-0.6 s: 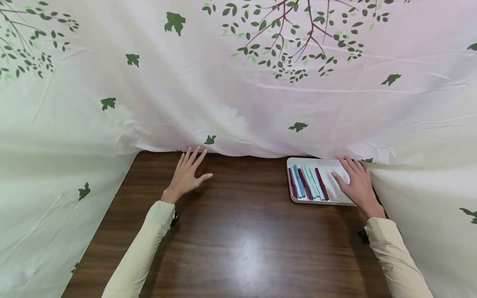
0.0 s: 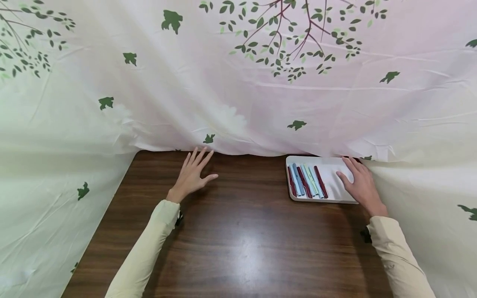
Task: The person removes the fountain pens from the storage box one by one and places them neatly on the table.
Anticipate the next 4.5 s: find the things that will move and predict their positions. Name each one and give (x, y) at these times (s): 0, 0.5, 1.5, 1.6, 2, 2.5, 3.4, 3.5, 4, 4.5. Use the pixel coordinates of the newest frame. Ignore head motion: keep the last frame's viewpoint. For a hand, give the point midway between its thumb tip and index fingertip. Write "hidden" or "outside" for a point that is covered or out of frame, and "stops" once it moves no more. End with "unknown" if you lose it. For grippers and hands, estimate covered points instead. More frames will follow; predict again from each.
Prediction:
white storage tray: (326, 180) (326, 180) (326, 180) (326, 180) (325, 179) (325, 180) (320, 179) (319, 179) (317, 180) (315, 179)
left hand: (217, 164) (220, 166) (228, 169) (229, 169) (232, 172) (238, 173) (243, 171) (244, 171) unknown
right hand: (347, 165) (352, 171) (366, 174) (367, 173) (368, 175) (367, 178) (361, 177) (360, 177) (358, 177) (356, 176)

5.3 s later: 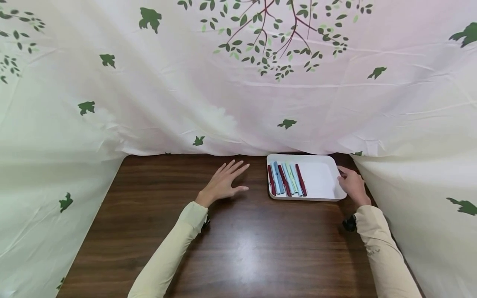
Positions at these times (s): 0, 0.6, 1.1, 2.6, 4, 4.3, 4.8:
left hand: (251, 177) (254, 179) (256, 180) (273, 182) (282, 184) (278, 185) (276, 185)

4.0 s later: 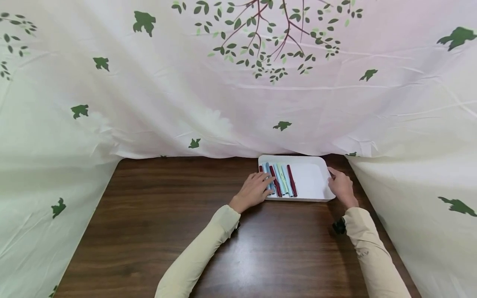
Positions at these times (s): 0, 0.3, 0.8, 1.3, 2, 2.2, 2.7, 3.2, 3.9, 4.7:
dark red fountain pen: (263, 180) (263, 180) (264, 178) (265, 179) (273, 177) (275, 175) (271, 172) (265, 170) (249, 172) (237, 174)
left hand: (278, 186) (274, 186) (272, 186) (272, 186) (273, 186) (274, 182) (272, 176) (266, 176) (253, 175) (241, 177)

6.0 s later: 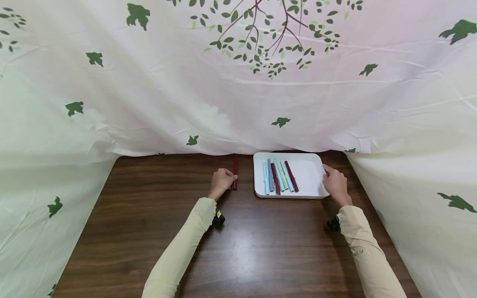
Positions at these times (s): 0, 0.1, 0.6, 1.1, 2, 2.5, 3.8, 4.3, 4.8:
white storage tray: (291, 175) (291, 175) (290, 175) (288, 175) (284, 174) (281, 174) stops
pale blue fountain pen: (265, 179) (265, 179) (265, 179) (265, 179) (265, 179) (265, 179) (265, 179) (253, 174) (256, 172)
left hand: (239, 178) (239, 178) (237, 176) (233, 170) (239, 158) (247, 161) (262, 175) (263, 180) (260, 180)
right hand: (331, 169) (330, 170) (330, 170) (327, 169) (324, 169) (320, 169) stops

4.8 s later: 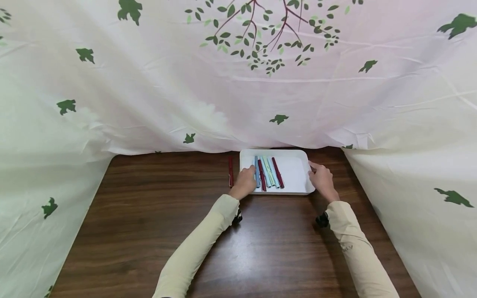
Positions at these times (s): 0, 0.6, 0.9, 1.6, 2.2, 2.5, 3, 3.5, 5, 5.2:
pale blue fountain pen: (256, 175) (256, 172) (256, 171) (244, 169) (231, 170) (225, 170) stops
left hand: (258, 178) (259, 175) (260, 174) (248, 171) (233, 173) (228, 173) (225, 177) (225, 178) (226, 167) (229, 165)

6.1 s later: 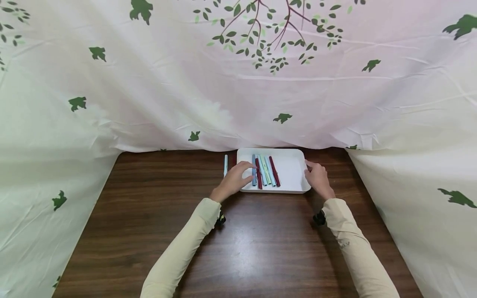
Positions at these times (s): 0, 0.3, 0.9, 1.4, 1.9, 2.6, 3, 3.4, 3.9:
gray-blue fountain pen: (254, 170) (254, 170) (253, 168) (247, 169) (251, 169) (252, 165) (250, 162) (245, 163) (241, 162)
left hand: (259, 173) (262, 176) (262, 179) (256, 179) (255, 178) (257, 171) (255, 168) (250, 167) (245, 167)

